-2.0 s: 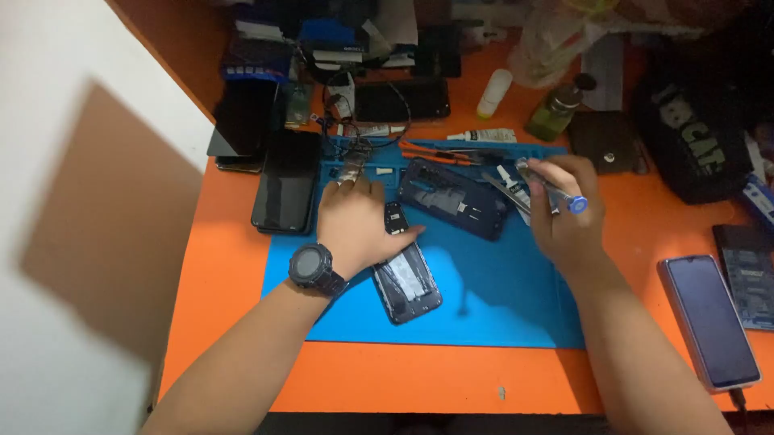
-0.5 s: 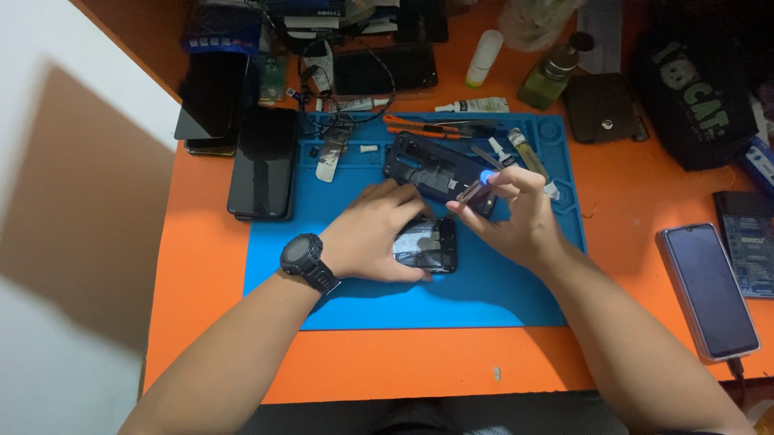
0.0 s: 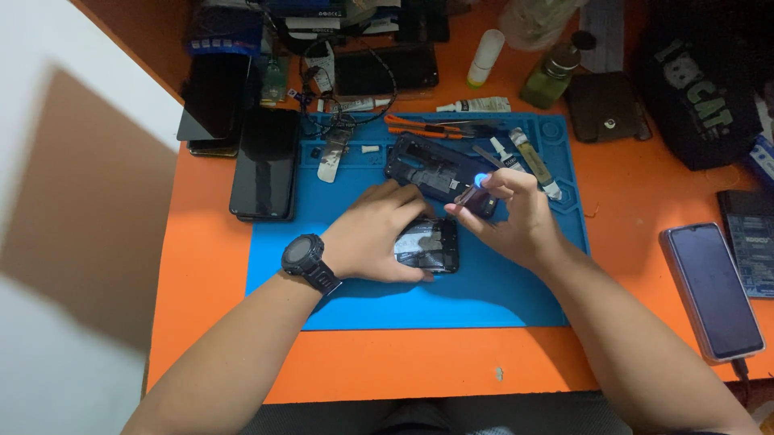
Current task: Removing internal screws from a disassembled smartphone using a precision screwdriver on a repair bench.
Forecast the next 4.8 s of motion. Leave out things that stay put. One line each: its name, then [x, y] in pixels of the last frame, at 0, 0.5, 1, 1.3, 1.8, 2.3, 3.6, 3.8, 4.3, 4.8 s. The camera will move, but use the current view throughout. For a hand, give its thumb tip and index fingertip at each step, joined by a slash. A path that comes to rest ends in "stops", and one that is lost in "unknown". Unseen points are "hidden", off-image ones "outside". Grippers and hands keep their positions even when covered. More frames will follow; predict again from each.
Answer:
right hand: [455, 208]/[487, 178] [449, 214]/[471, 189] [449, 211]/[476, 187] [446, 209]/[470, 184] [456, 198]/[481, 183] [463, 196]/[483, 182] [469, 191]/[486, 182] [462, 194]/[480, 182] [462, 195]/[480, 181] [469, 192]/[477, 176]

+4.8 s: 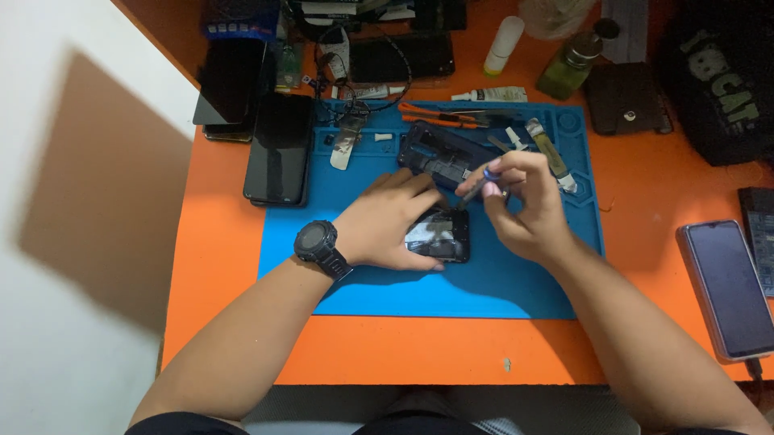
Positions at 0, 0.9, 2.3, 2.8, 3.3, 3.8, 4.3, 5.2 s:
precision screwdriver with blue cap: [474, 191] [471, 181] [487, 183] [496, 187] [495, 191] [492, 192] [486, 195] [479, 196]
left hand: [441, 265]/[444, 203] [443, 264]/[444, 202] [442, 212]/[436, 209] [450, 250]/[441, 197] [445, 263]/[438, 206] [444, 263]/[443, 211] [449, 267]/[444, 211] [450, 267]/[443, 210]
right hand: [481, 182]/[490, 166] [472, 189]/[482, 151] [465, 200]/[511, 148] [476, 192]/[508, 159] [471, 188]/[501, 175] [468, 193]/[494, 182] [465, 196]/[478, 188] [461, 191]/[478, 198]

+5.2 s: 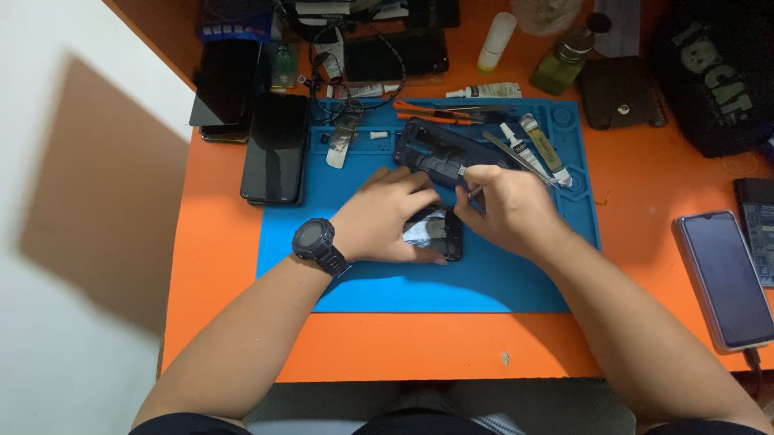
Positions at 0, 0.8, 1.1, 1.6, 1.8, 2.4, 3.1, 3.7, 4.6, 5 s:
right hand: [457, 186]/[474, 193] [458, 188]/[483, 204] [461, 191]/[482, 203] [462, 189]/[479, 180] [459, 190]/[480, 174] [469, 193]/[481, 173] [477, 193]/[455, 178] [477, 187]/[457, 175] [491, 179]/[463, 153] [476, 185]/[462, 153]

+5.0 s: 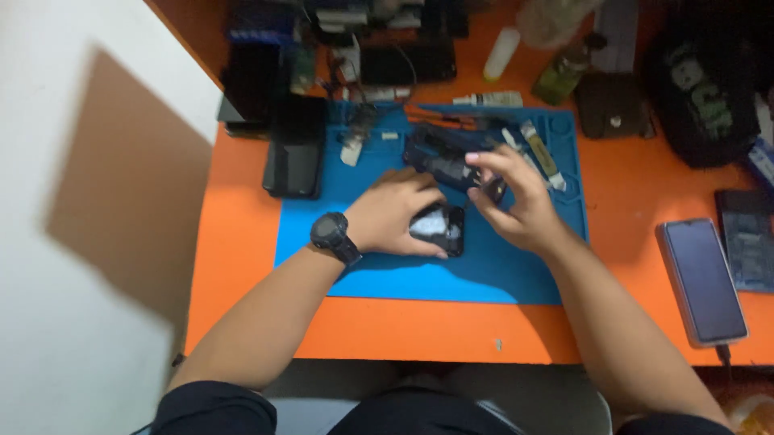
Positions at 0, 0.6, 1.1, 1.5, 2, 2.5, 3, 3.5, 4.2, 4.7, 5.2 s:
opened black smartphone with exposed battery: [423, 226] [425, 226] [438, 238] [435, 236] [434, 237] [436, 221] stops
precision screwdriver with blue cap: [481, 181] [478, 184] [489, 169] [487, 165] [485, 164] [492, 171] [476, 185] [467, 197] [469, 186] [467, 190] [463, 193]
left hand: [445, 251]/[444, 204] [444, 252]/[447, 202] [467, 218]/[459, 198] [457, 202]/[459, 199] [461, 194]/[457, 190] [456, 251]/[455, 194] [450, 255]/[456, 191] [453, 258]/[458, 187] stops
right hand: [479, 182]/[468, 152] [471, 181]/[474, 158] [499, 167]/[506, 132] [497, 163]/[513, 126] [488, 167]/[510, 132] [489, 173]/[513, 133] [464, 194]/[476, 169] [459, 205]/[465, 186] [459, 194]/[471, 175] [464, 189]/[471, 175] [468, 187]/[473, 178]

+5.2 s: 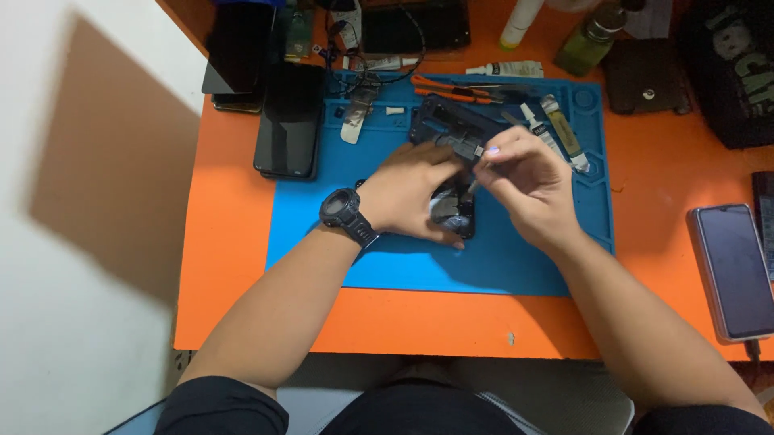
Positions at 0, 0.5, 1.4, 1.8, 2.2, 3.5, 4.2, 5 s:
precision screwdriver with blue cap: [475, 178] [476, 176] [476, 169] [478, 168] [504, 147] [506, 141] [501, 143] [496, 157]
left hand: [465, 248]/[469, 173] [462, 249]/[466, 173] [461, 225]/[461, 182] [461, 222]/[462, 182] [463, 213]/[463, 197] [466, 198]/[457, 190] [476, 181]/[469, 174] [478, 243]/[476, 173]
right hand: [481, 172]/[487, 161] [478, 169]/[485, 149] [476, 177]/[477, 131] [480, 176]/[482, 128] [502, 154]/[527, 102] [504, 149]/[531, 95] [495, 154]/[524, 100] [486, 167]/[511, 117]

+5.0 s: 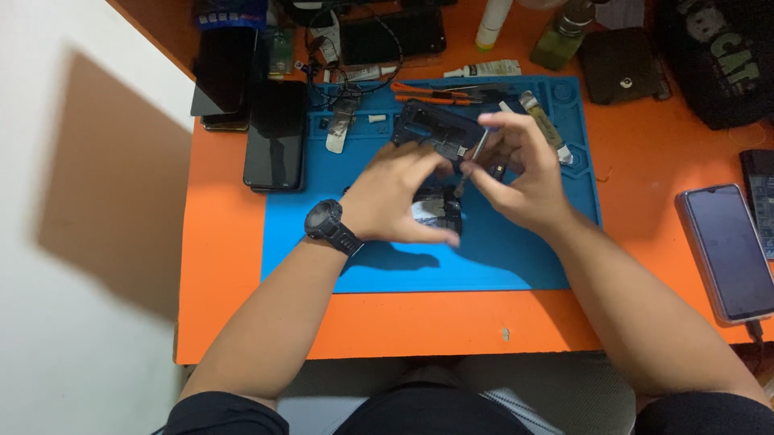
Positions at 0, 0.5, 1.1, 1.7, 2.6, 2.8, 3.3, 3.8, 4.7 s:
precision screwdriver with blue cap: [475, 156] [472, 169] [470, 171] [471, 175] [473, 176] [466, 184] [470, 184] [472, 181] [471, 174]
right hand: [467, 166]/[485, 117] [465, 178]/[470, 136] [462, 181]/[466, 144] [461, 186]/[467, 161] [461, 186]/[468, 158] [455, 192]/[458, 168] [458, 190]/[463, 174] [457, 190]/[464, 166] [462, 181]/[464, 145]

